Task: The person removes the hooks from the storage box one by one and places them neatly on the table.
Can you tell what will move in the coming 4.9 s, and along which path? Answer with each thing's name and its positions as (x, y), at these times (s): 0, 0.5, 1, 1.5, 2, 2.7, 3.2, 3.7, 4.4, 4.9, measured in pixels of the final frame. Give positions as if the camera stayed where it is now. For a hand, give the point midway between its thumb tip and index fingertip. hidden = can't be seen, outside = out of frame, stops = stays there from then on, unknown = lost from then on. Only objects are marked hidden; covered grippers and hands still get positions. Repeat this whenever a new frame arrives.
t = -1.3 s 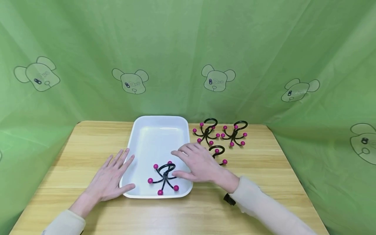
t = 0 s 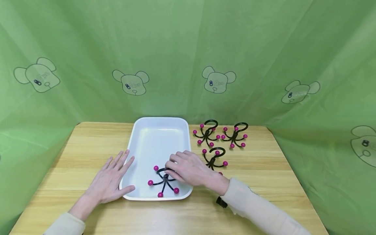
black multi-prong hook with pink ball tips: (166, 179) (168, 177) (175, 174) (187, 174) (204, 176) (222, 178) (236, 177) (242, 172) (245, 166) (245, 165)
right hand: (176, 169) (179, 166) (187, 161) (201, 160) (222, 161) (242, 165) (253, 164) (261, 160) (264, 153) (264, 153)

